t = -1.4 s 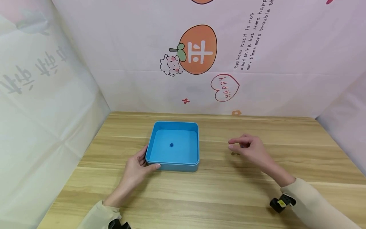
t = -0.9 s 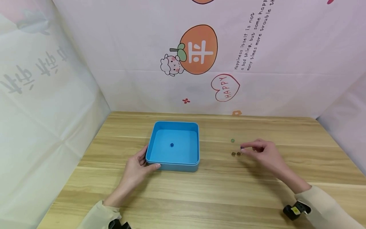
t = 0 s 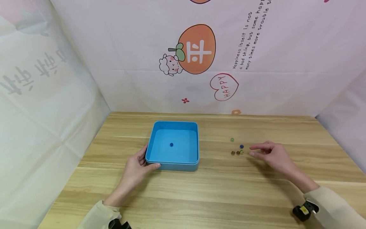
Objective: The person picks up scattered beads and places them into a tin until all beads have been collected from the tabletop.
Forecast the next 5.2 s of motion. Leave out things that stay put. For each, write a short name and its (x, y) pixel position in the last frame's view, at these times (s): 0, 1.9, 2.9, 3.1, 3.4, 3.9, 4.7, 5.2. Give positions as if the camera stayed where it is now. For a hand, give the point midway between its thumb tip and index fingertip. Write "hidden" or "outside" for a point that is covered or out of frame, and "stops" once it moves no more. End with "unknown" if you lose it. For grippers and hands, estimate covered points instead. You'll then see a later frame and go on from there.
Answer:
yellow-green glass bead: (241, 153) (241, 153) (242, 151) (240, 148) (235, 144) (223, 140) (201, 133) (187, 131)
right hand: (254, 150) (245, 153) (246, 150) (243, 148) (239, 146) (227, 141) (205, 135) (191, 132)

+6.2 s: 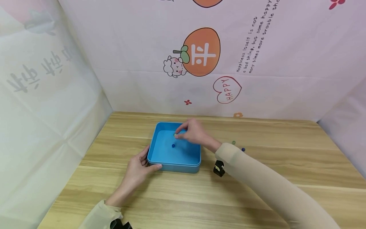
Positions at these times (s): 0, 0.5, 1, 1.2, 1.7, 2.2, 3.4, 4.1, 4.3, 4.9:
yellow-green glass bead: (175, 135) (174, 135) (177, 142) (177, 142) (177, 142) (177, 142) (177, 142) (177, 142) (177, 142) hidden
right hand: (179, 135) (177, 136) (182, 133) (190, 134) (219, 142) (237, 148) (248, 149) stops

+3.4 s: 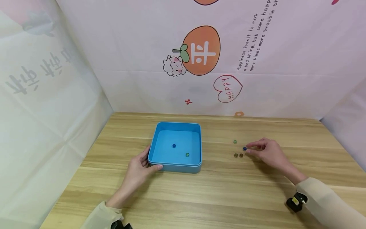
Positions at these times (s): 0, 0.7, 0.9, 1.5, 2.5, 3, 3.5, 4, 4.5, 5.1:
dark blue glass bead: (245, 148) (245, 149) (245, 149) (245, 149) (245, 147) (239, 143) (229, 138) (215, 133) (201, 130) (187, 131)
right hand: (249, 149) (250, 148) (250, 148) (249, 149) (249, 148) (242, 144) (231, 139) (218, 135) (205, 130) (191, 131)

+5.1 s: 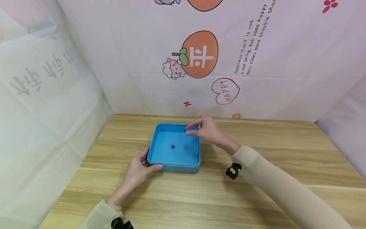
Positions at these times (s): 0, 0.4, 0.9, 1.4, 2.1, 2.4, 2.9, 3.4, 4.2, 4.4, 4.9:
dark blue glass bead: (186, 130) (179, 133) (175, 136) (176, 136) (180, 148) (180, 148) (180, 148) (180, 148) hidden hidden hidden
right hand: (190, 132) (184, 134) (181, 137) (180, 136) (207, 141) (224, 149) (240, 153) (244, 153) (243, 156) stops

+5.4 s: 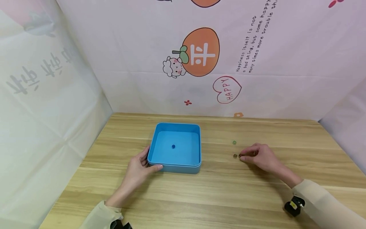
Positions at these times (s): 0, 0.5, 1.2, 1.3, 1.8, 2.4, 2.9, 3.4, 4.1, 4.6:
brown glass bead: (240, 155) (240, 152) (231, 143) (228, 141) (212, 135) (189, 135) (180, 135) (176, 136) (184, 140) (193, 144)
right hand: (243, 157) (243, 153) (234, 144) (232, 143) (216, 137) (193, 137) (184, 136) (180, 137) (183, 134) (202, 140)

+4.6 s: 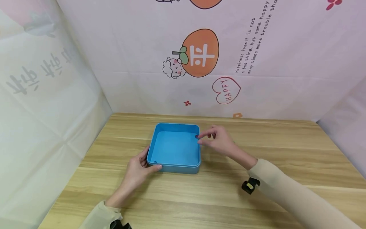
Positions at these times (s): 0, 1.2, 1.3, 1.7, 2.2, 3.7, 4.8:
right hand: (202, 140) (237, 150) (239, 150) (242, 153) (242, 154) (237, 156) (237, 157)

